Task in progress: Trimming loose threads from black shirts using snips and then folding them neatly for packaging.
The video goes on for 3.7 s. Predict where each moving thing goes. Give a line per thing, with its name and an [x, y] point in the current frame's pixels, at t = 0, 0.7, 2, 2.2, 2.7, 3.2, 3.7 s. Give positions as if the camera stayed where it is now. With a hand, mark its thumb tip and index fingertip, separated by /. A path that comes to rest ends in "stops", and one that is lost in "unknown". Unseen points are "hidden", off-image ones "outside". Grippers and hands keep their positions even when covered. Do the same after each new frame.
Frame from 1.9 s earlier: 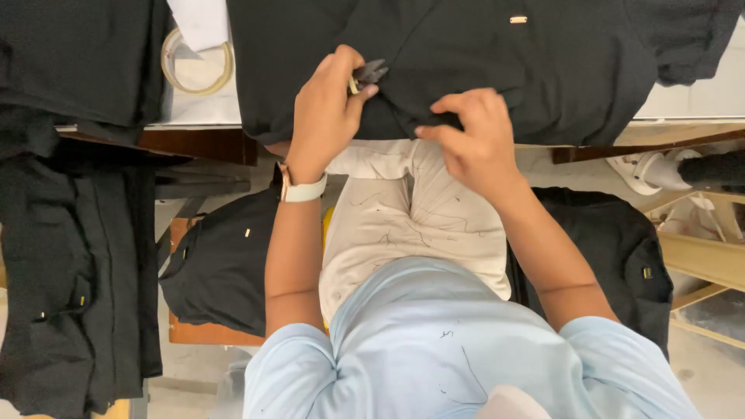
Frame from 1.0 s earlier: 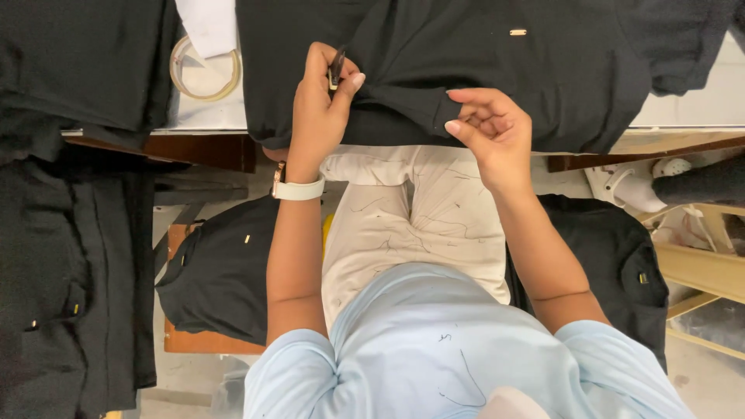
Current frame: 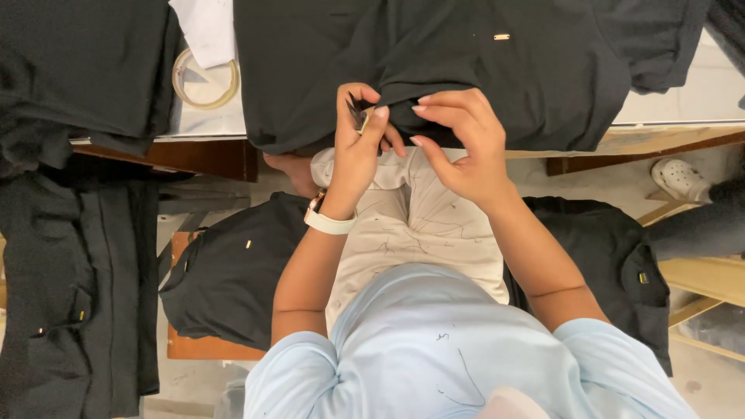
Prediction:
black thread snips: [357, 114] [377, 123] hidden hidden [380, 129] [390, 118] [379, 121]
left hand: [379, 107]/[374, 99] [394, 117]/[379, 112] [428, 147]/[430, 123] [430, 150]/[450, 133] [402, 126]/[379, 101] [404, 114]/[394, 126] [399, 110]/[392, 116]
right hand: [412, 133]/[414, 109] [446, 101]/[443, 114] [464, 154]/[461, 151] [456, 160]/[455, 156] [483, 134]/[499, 124] [440, 144]/[435, 149] [460, 113]/[480, 92]

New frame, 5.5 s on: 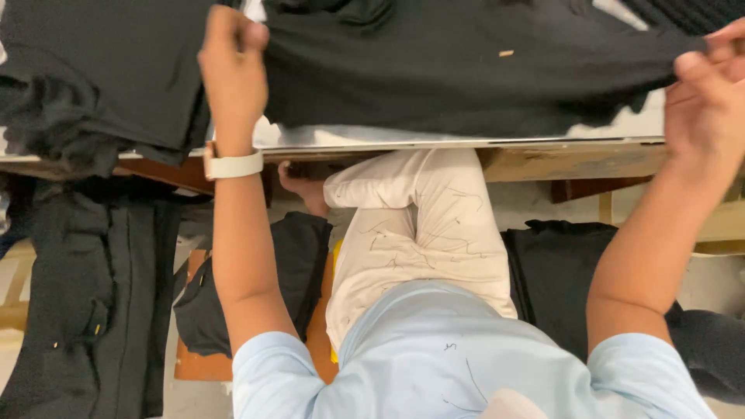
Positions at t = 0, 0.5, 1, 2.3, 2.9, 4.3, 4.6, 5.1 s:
black shirt with gold tag: [454, 68] [470, 156] [472, 90] [467, 97] [470, 100] [464, 91] [462, 93] [466, 98]
black thread snips: hidden [65, 9] hidden [389, 173] [365, 122] [387, 110] [373, 109] [399, 121]
left hand: [261, 37]/[256, 41] outside [263, 67]/[288, 60] [382, 166]/[393, 142] [369, 120]/[366, 126] [389, 116]/[375, 123] [378, 111]/[373, 115] [402, 127]/[384, 127]

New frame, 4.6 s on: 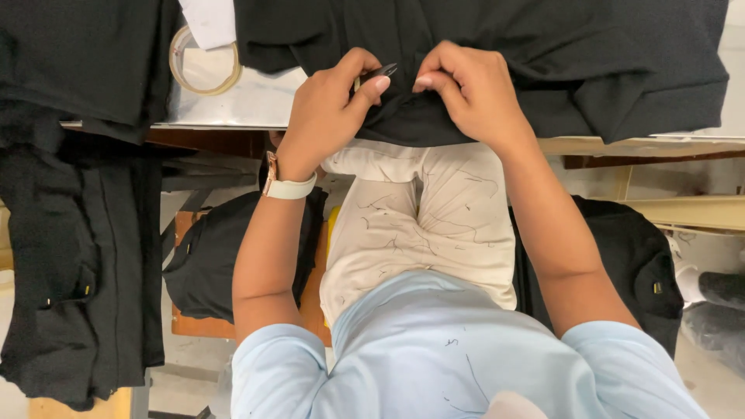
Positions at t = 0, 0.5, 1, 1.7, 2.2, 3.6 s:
black shirt with gold tag: [495, 64] [499, 71] [498, 70] [480, 75] [523, 42] [483, 84]
black thread snips: [376, 74] [408, 90] [380, 75] [375, 77] hidden [230, 63]
left hand: [382, 80]/[375, 81] [412, 98]/[389, 97] [384, 78]/[379, 86] [387, 83]/[374, 89] [385, 93]/[394, 72] [258, 53]/[254, 55]
right hand: [425, 72]/[423, 85] [433, 62]/[430, 74] [417, 78]/[420, 88] [467, 48]/[445, 73] [511, 95]/[513, 82] [683, 113]/[698, 57]

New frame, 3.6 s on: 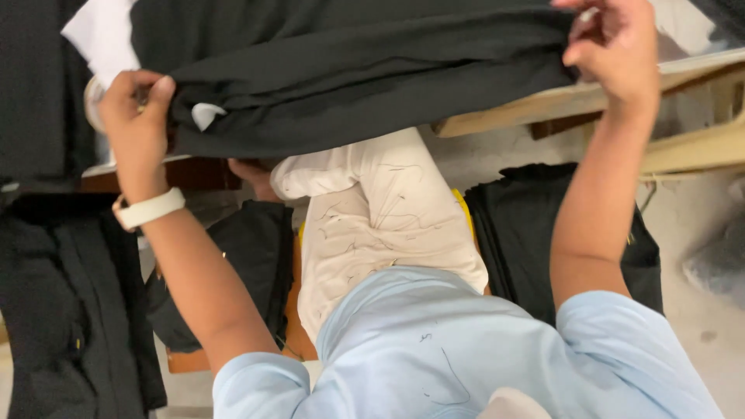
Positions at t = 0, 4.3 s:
black shirt with gold tag: [372, 70] [374, 85]
left hand: [166, 84]/[163, 86] [82, 226]/[122, 192]
right hand: [570, 59]/[573, 3] outside/[716, 49]

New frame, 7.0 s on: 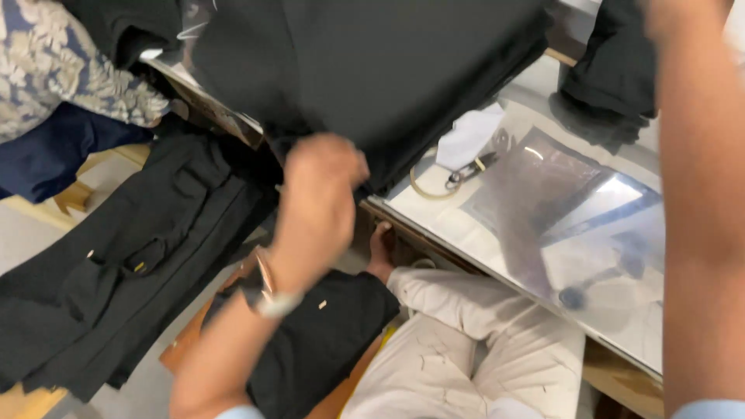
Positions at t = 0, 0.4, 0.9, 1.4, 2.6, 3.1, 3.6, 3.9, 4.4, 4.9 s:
black shirt with gold tag: [367, 70] [395, 70] stops
black shirt with gold tag: [314, 338] [314, 338] [314, 338] [314, 338] [314, 338] [314, 338] [314, 338] [299, 349] [287, 347] [289, 341]
left hand: [336, 176]/[358, 167] [404, 367]/[415, 353] [413, 394]/[407, 374] [416, 410]/[401, 399] [435, 401]/[426, 390] [340, 316]/[337, 315] [294, 261]/[283, 260] [274, 286]/[268, 292] [259, 290]/[253, 293] [261, 287]/[249, 286]

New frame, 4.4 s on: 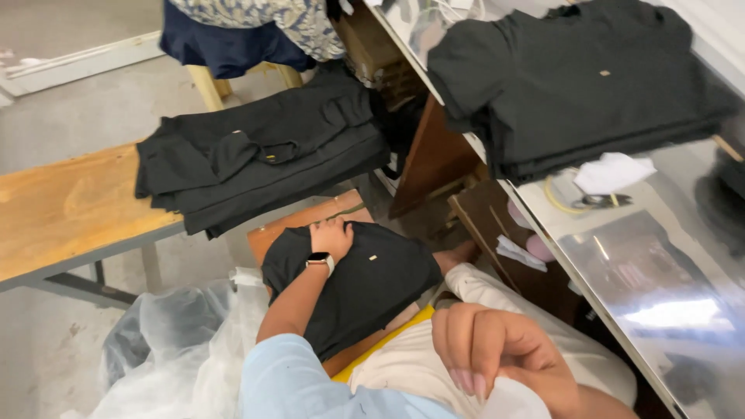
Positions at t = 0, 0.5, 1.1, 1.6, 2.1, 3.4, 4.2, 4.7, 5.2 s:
black shirt with gold tag: [355, 279] [355, 277] [348, 283] [352, 291] [390, 359] outside outside [673, 409] hidden
left hand: [351, 225]/[342, 226] [352, 224]/[341, 219] [381, 339]/[379, 312] [338, 262]/[343, 262] [372, 326]/[366, 321] outside/[473, 418] outside [675, 235]/[740, 229] outside
right hand: [491, 370]/[489, 393] outside outside [426, 366]/[432, 340] [439, 339]/[420, 313] outside outside outside outside

